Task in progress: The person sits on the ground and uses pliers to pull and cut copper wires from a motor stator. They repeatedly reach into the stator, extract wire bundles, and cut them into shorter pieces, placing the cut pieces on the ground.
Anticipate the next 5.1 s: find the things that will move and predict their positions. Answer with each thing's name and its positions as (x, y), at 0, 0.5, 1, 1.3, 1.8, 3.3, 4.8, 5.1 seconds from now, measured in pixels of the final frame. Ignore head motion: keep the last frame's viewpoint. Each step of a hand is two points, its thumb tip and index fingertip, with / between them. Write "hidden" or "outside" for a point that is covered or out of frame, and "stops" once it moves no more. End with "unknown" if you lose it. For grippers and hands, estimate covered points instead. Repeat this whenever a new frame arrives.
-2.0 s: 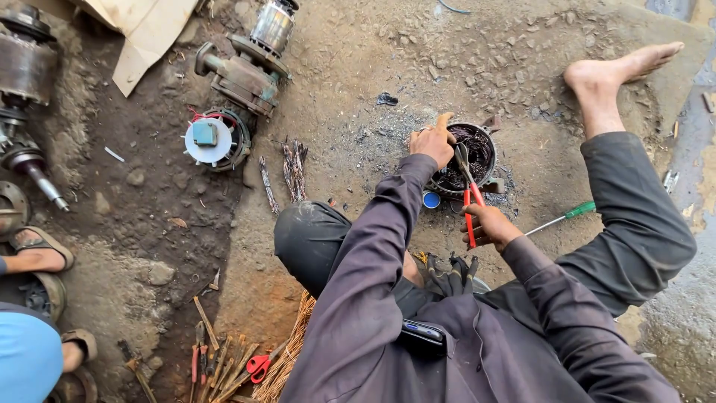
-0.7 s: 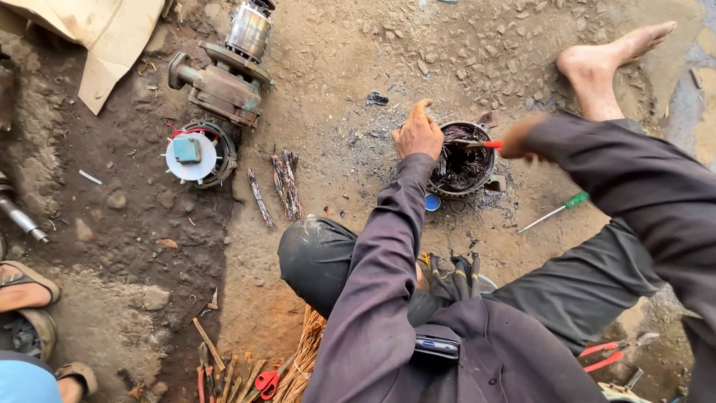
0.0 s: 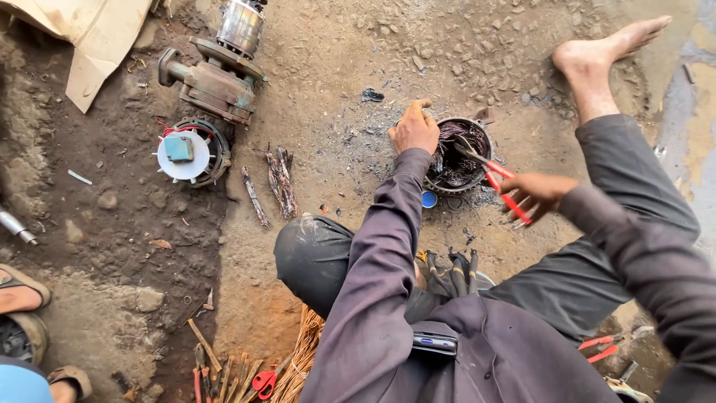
red-handled cutting pliers: (488, 167) (484, 152) (459, 181) (454, 179) (459, 181) (482, 215) (487, 218) (489, 216)
left hand: (425, 114)/(428, 101) (427, 114)/(430, 102) (425, 114)/(426, 102) (420, 114)/(421, 103) (425, 115)/(426, 104) (437, 147)/(450, 118) (447, 149)/(449, 140) (425, 106)/(423, 101)
right hand: (500, 190)/(502, 199) (489, 162)/(500, 173) (453, 202)/(456, 201) (449, 192)/(446, 206) (455, 203)/(458, 217) (482, 245)/(481, 236) stops

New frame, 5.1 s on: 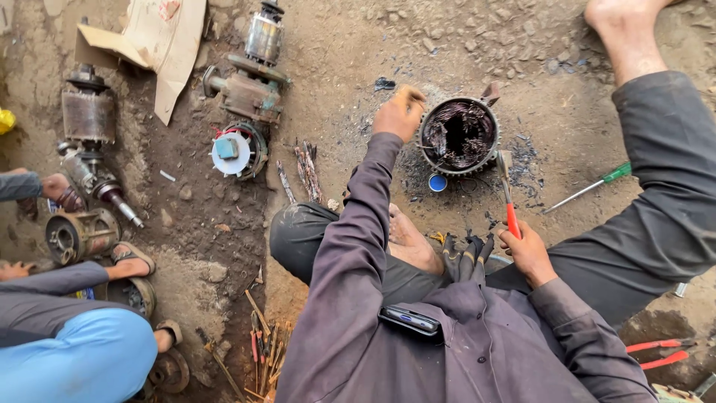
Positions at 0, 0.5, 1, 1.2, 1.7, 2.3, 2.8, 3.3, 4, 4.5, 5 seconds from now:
left hand: (422, 100)/(422, 95) (441, 124)/(452, 98) (449, 135)/(453, 86) (453, 122)/(452, 76) (446, 107)/(447, 100) (443, 98)/(456, 73) (432, 109)/(434, 97) (465, 150)/(458, 139) (464, 151)/(459, 140) (464, 149)/(459, 138) (459, 138)/(450, 127)

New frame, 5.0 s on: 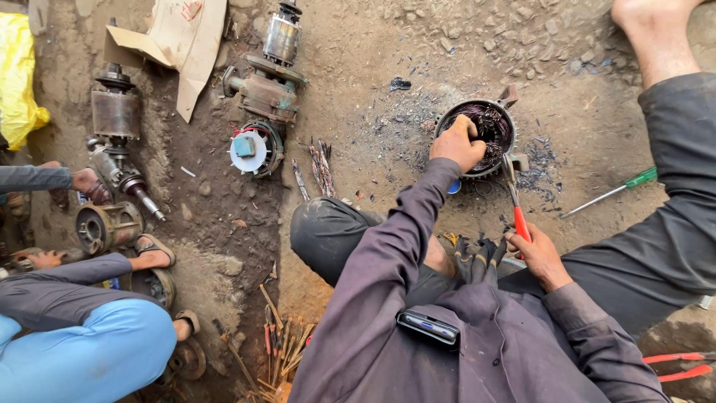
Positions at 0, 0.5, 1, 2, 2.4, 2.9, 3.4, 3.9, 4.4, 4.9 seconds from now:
red-handled cutting pliers: (517, 206) (487, 181) (489, 167) (505, 149) (503, 153) (490, 151) (484, 128) (495, 151) (504, 151) (522, 140)
left hand: (478, 142)/(469, 131) (447, 134)/(447, 119) (474, 158)/(472, 149) (491, 171)/(519, 171) (509, 173)/(528, 180) (501, 159)/(515, 166) (506, 136)/(522, 143) (520, 189)/(542, 203) (491, 169)/(543, 168) (530, 139)/(562, 154)
right hand: (507, 234)/(510, 226) (489, 210)/(488, 203) (490, 188)/(486, 190) (504, 137)/(499, 133) (502, 140)/(491, 137) (481, 126)/(477, 130) (459, 123)/(475, 120) (483, 155)/(477, 135) (516, 181)/(520, 186) (562, 182)/(567, 171)

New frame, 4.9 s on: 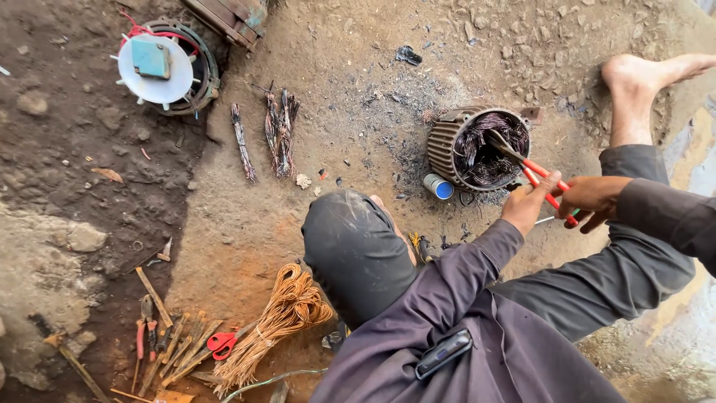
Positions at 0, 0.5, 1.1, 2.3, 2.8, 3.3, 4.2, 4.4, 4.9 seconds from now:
red-handled cutting pliers: (526, 166) (525, 172) (518, 176) (522, 153) (521, 164) (500, 174) (495, 179) stops
left hand: (554, 174)/(559, 190) (551, 181)/(553, 195) (544, 181)/(541, 195) (528, 148)/(554, 150) (537, 155)/(544, 173) (521, 183)/(509, 197) (511, 190)/(496, 214) (512, 188)/(502, 210) (511, 188)/(496, 205)
right hand: (553, 215)/(546, 201) (540, 193)/(548, 221) (529, 193)/(537, 206) (537, 166)/(553, 175) (521, 174)/(520, 207) (501, 196)/(482, 210) (493, 201)/(479, 212) (493, 200)/(485, 214) (499, 193)/(484, 209)

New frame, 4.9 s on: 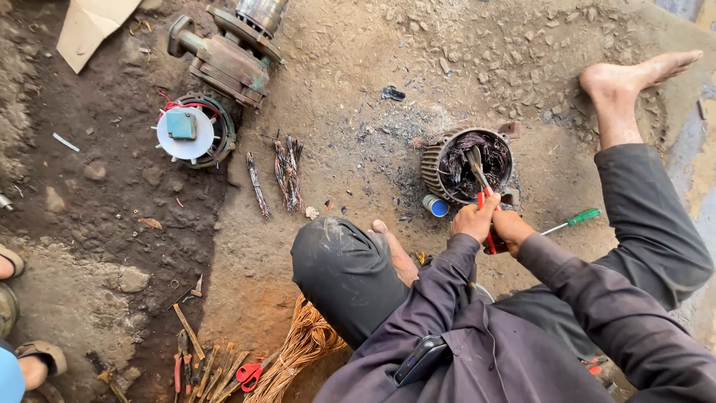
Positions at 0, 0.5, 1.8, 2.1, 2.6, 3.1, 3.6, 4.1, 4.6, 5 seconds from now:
red-handled cutting pliers: (484, 190) (482, 192) (488, 243) (513, 193) (519, 187) (532, 221) (518, 217) stops
left hand: (496, 196)/(489, 215) (493, 197)/(490, 218) (443, 174)/(435, 162) (454, 189)/(466, 195) (466, 193)/(472, 191) (469, 214)/(445, 181) (464, 163)/(467, 147) (464, 170)/(461, 147) (474, 182)/(472, 156) (460, 162)/(463, 147)
right hand: (488, 203)/(478, 219) (484, 209)/(477, 228) (480, 269)/(473, 263) (506, 230)/(481, 208) (509, 217)/(492, 194) (519, 251)/(516, 222) (507, 246)/(505, 221) stops

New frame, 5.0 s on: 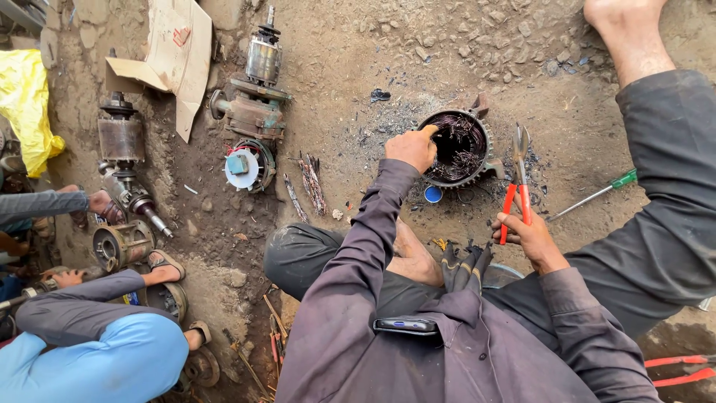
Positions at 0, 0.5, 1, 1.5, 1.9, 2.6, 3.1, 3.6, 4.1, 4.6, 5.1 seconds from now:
red-handled cutting pliers: (519, 185) (519, 185) (518, 185) (520, 186) (506, 200) (493, 153) (481, 188) (481, 204) (472, 183) (466, 177) (483, 157)
left hand: (432, 142)/(436, 127) (434, 151)/(435, 137) (443, 152)/(441, 130) (415, 108)/(408, 105) (436, 156)/(442, 176) (428, 158)/(434, 156) (428, 123)/(423, 113) (428, 128)/(426, 121) (418, 118)/(417, 118) (427, 130)/(445, 143) (426, 137)/(449, 157)
right hand: (502, 217)/(514, 192) (502, 217)/(514, 193) (503, 217)/(514, 193) (505, 220)/(518, 195) (497, 233)/(504, 207) (484, 186)/(480, 163) (473, 225)/(485, 193) (475, 238)/(482, 216) (467, 215)/(472, 207) (464, 213)/(467, 187) (475, 192)/(479, 162)

